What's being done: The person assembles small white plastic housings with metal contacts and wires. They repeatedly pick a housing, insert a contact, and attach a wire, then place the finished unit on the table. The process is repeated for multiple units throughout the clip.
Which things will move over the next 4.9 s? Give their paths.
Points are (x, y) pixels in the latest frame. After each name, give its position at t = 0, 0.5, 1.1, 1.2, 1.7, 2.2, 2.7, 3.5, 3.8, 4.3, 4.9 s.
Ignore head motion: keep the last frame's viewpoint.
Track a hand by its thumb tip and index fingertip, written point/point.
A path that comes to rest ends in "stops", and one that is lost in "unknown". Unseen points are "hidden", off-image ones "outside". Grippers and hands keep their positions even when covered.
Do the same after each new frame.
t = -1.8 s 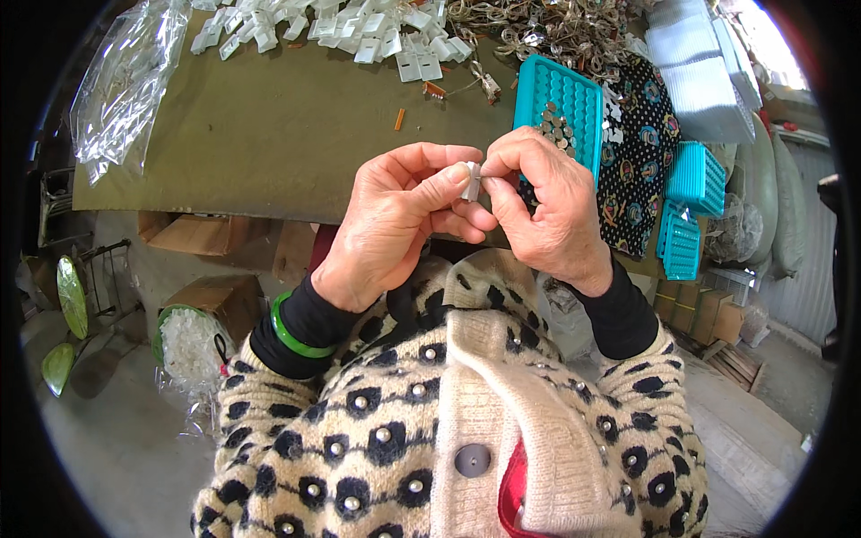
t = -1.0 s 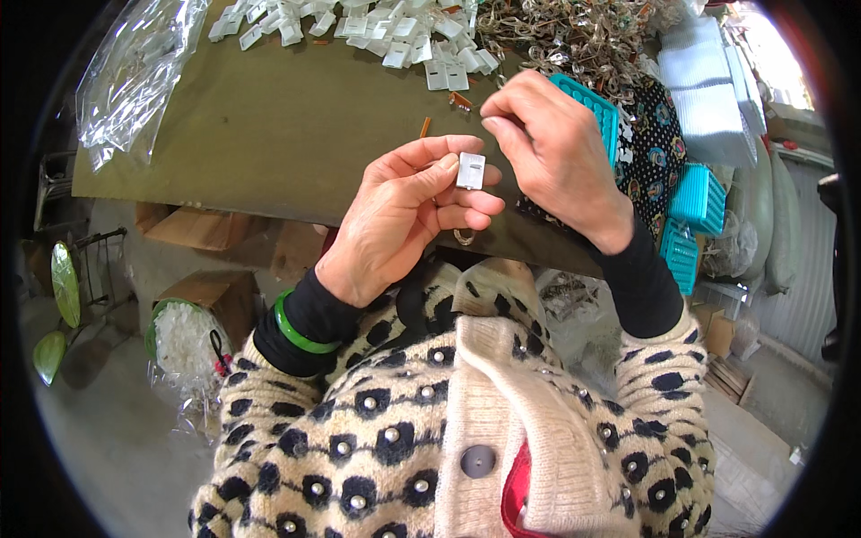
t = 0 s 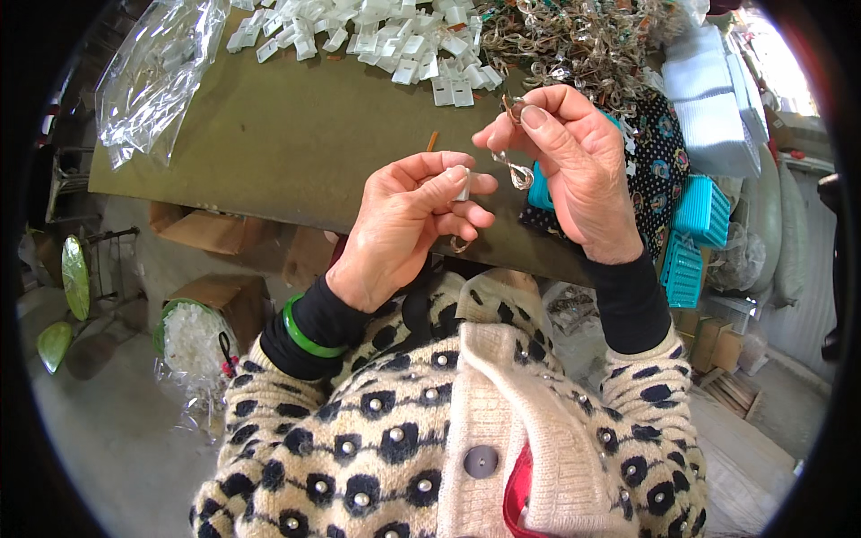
white plastic housing with wire: (461, 188) (440, 167) (460, 208) (458, 212) (443, 224) (423, 215) (390, 167) (349, 109) (389, 129) (415, 148) (414, 161)
white hinged plastic housing: hidden hidden hidden hidden hidden hidden hidden (383, 90) (426, 142) (454, 123) (460, 132)
wire bundle with metal contact board: (514, 140) (519, 141) (499, 173) (496, 175) (480, 192) (480, 212) (454, 200) (474, 176) (469, 155) (494, 146) (491, 156)
left hand: (456, 163)/(470, 160) (438, 129)/(461, 127) (474, 166)/(480, 169) (470, 167)/(474, 177) (451, 176)/(456, 192) (467, 222)/(457, 229) (426, 163)/(424, 175) (365, 111)/(370, 83) (442, 156)/(440, 109) (452, 141)/(463, 115) (450, 164)/(453, 130)
right hand: (528, 112)/(514, 108) (531, 127)/(513, 132) (501, 181)/(511, 154) (498, 183)/(507, 162) (491, 196)/(493, 192) (490, 212)/(495, 212) (468, 206)/(469, 185) (482, 186)/(488, 180) (485, 162)/(490, 155) (507, 163)/(512, 152) (505, 159)/(508, 152)

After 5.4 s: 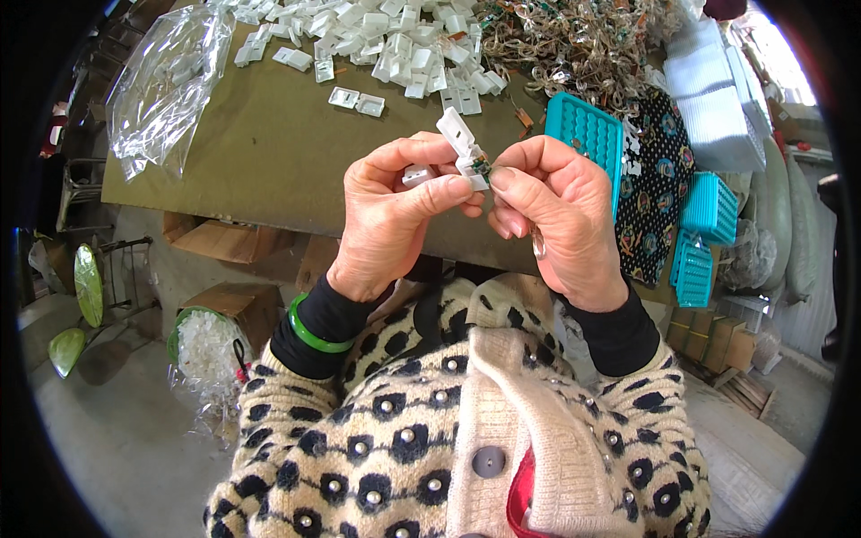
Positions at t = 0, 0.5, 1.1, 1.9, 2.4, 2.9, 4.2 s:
white plastic housing with wire: (417, 175) (431, 172) (445, 203) (421, 179) (434, 180) (437, 177) (430, 186)
wire bundle with metal contact board: (483, 168) (480, 168) (485, 177) (476, 175) (475, 179) (478, 176) (487, 191)
left hand: (460, 186)/(455, 149) (469, 176)/(460, 148) (466, 167)/(460, 168) (459, 169)/(448, 148) (470, 182)/(447, 167) (456, 177)/(449, 158) (463, 194)/(454, 161)
right hand: (501, 171)/(495, 173) (496, 183)/(499, 171) (499, 190)/(503, 179) (482, 182)/(481, 181) (482, 192)/(480, 197) (487, 196)/(494, 176) (507, 197)/(504, 188)

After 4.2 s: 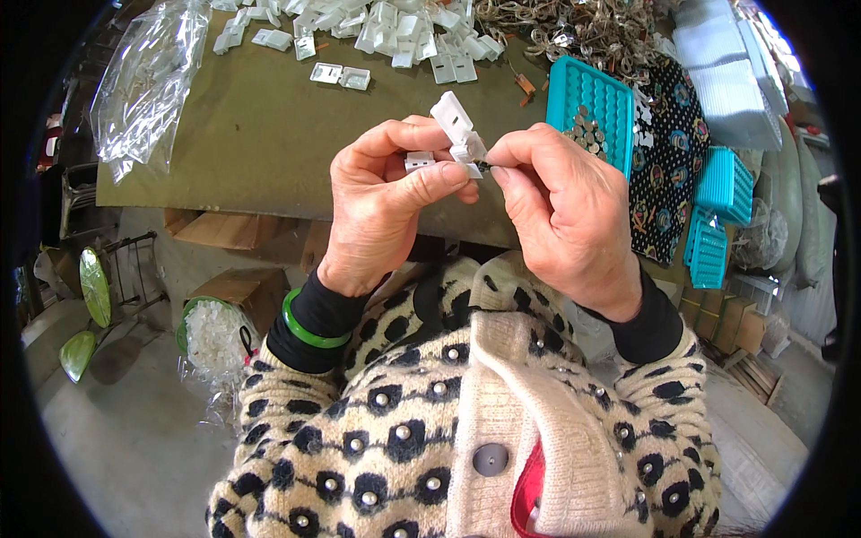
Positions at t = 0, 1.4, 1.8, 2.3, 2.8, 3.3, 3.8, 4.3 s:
white plastic housing with wire: (418, 161) (442, 173) (441, 166) (444, 170) (435, 166) (438, 185) (448, 192) (454, 199)
white hinged plastic housing: (460, 132) (485, 148) (474, 139) (484, 145) (475, 137) (463, 126) (475, 136) (483, 148)
wire bundle with metal contact board: (482, 164) (521, 195) (516, 171) (504, 183) (498, 181) (499, 171) (498, 176) (490, 190)
left hand: (455, 168)/(444, 132) (476, 173)/(474, 150) (461, 167)/(470, 137) (468, 171)/(471, 144) (467, 169)/(459, 144) (446, 147)/(457, 124) (456, 159)/(468, 133) (467, 164)/(479, 147)
right hand: (505, 170)/(501, 160) (548, 192)/(549, 189) (540, 173)/(542, 169) (529, 181)/(532, 177) (521, 190)/(519, 185) (519, 181)/(519, 177) (519, 182)/(518, 178) (516, 201)/(512, 187)

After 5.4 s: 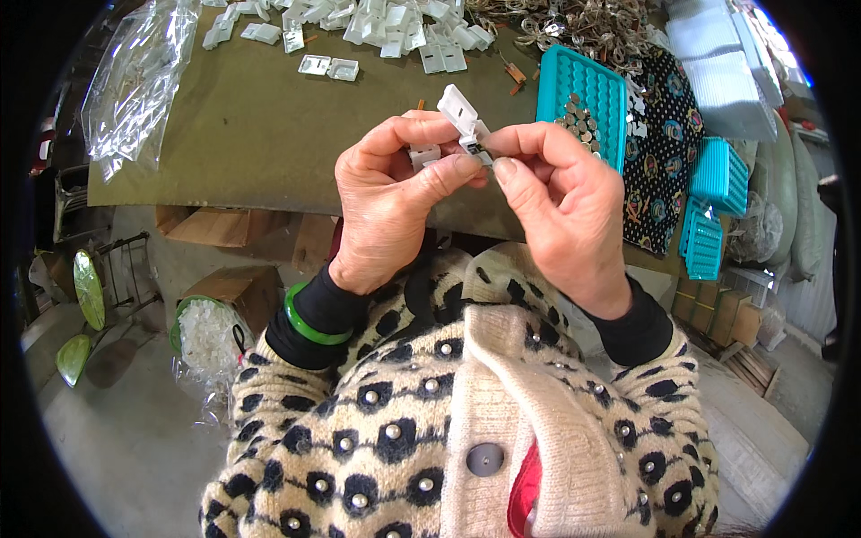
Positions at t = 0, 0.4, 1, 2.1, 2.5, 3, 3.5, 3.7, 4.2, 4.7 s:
white plastic housing with wire: (424, 157) (422, 151) hidden (431, 165) (435, 177) (420, 161) (435, 186) (445, 176) (465, 165) (470, 142)
white hinged plastic housing: (465, 124) (462, 123) (449, 120) (473, 140) (453, 120) (470, 128) (484, 146) (485, 152) (494, 155) (508, 125)
wire bundle with metal contact board: (476, 151) (480, 147) (479, 151) (483, 146) (473, 149) (474, 158) (475, 168) (476, 172) (485, 163) (500, 136)
left hand: (468, 163)/(458, 130) (459, 149)/(454, 129) (452, 136)/(440, 126) (471, 141)/(449, 132) (452, 136)/(452, 113) (465, 151)/(464, 124) (477, 183)/(482, 153) (478, 183)/(478, 147) (490, 174)/(486, 154) (500, 145)/(504, 119)
right hand: (500, 166)/(494, 156) (511, 164)/(507, 155) (511, 171)/(514, 161) (503, 157)/(513, 151) (487, 161)/(490, 157) (497, 153)/(495, 128) (478, 152)/(472, 147) (540, 150)/(539, 136) (577, 104)/(583, 101) (587, 120)/(582, 105)

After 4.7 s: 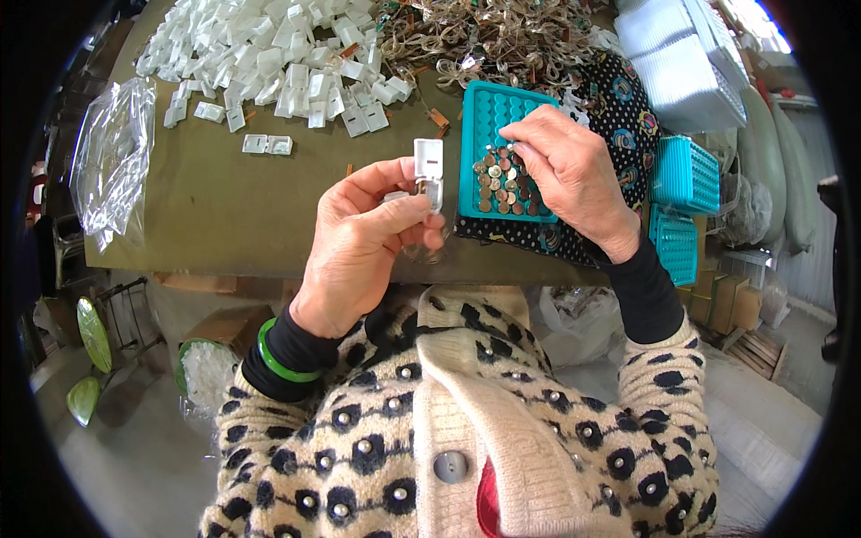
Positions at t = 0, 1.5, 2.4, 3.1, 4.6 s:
white plastic housing with wire: (396, 198) (406, 203) (405, 217) (417, 218) (404, 237)
white hinged plastic housing: (429, 175) (453, 164) (442, 153) (446, 155) (429, 181)
wire bundle with metal contact board: (422, 187) (447, 184) (440, 168) (442, 169) (423, 197)
small silver button battery: hidden (453, 179) (445, 167) (449, 169) (430, 197)
left hand: (422, 197)/(427, 168) (446, 202)/(443, 165) (423, 174)/(436, 148) (427, 174)/(441, 154) (400, 197)/(417, 182)
right hand: (518, 149)/(511, 135) (471, 180)/(464, 168) (496, 152)/(481, 132) (469, 163)/(461, 148) (438, 160)/(425, 133)

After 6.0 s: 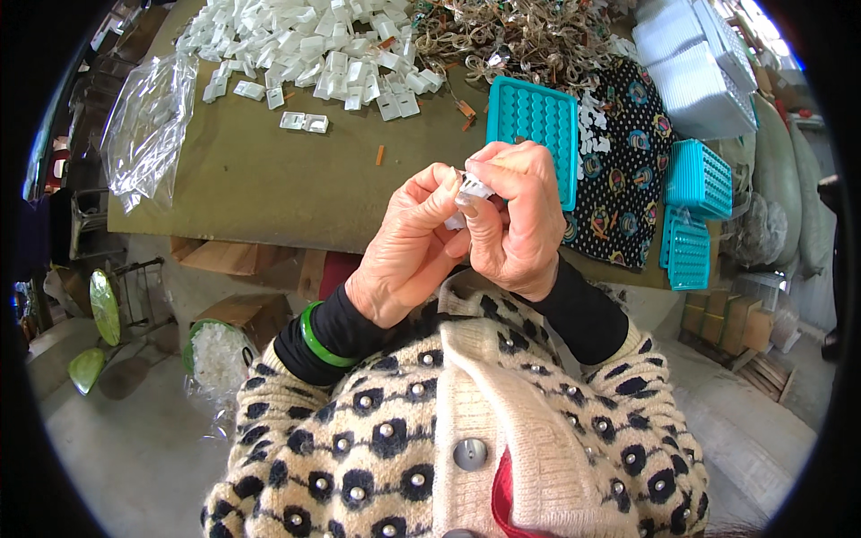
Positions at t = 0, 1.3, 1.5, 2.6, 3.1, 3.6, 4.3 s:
white plastic housing with wire: (455, 221) (446, 219) (448, 225) hidden hidden (426, 212) (420, 212)
white hinged plastic housing: (475, 188) (469, 186) (468, 187) (474, 199) (473, 193) (450, 180) (446, 179)
small white plastic tab: hidden hidden hidden hidden (583, 186) (474, 169) (461, 172)
left hand: (445, 191)/(459, 179) (440, 177)/(432, 190) (441, 178)/(438, 195) (463, 198)/(470, 175) (460, 189)/(473, 172) (427, 171)/(450, 154) (423, 165)/(446, 147)
right hand: (450, 191)/(472, 164) (472, 187)/(449, 174) (453, 193)/(450, 169) (585, 172)/(582, 159) (590, 177)/(594, 179) (484, 171)/(493, 163) (467, 173)/(479, 168)

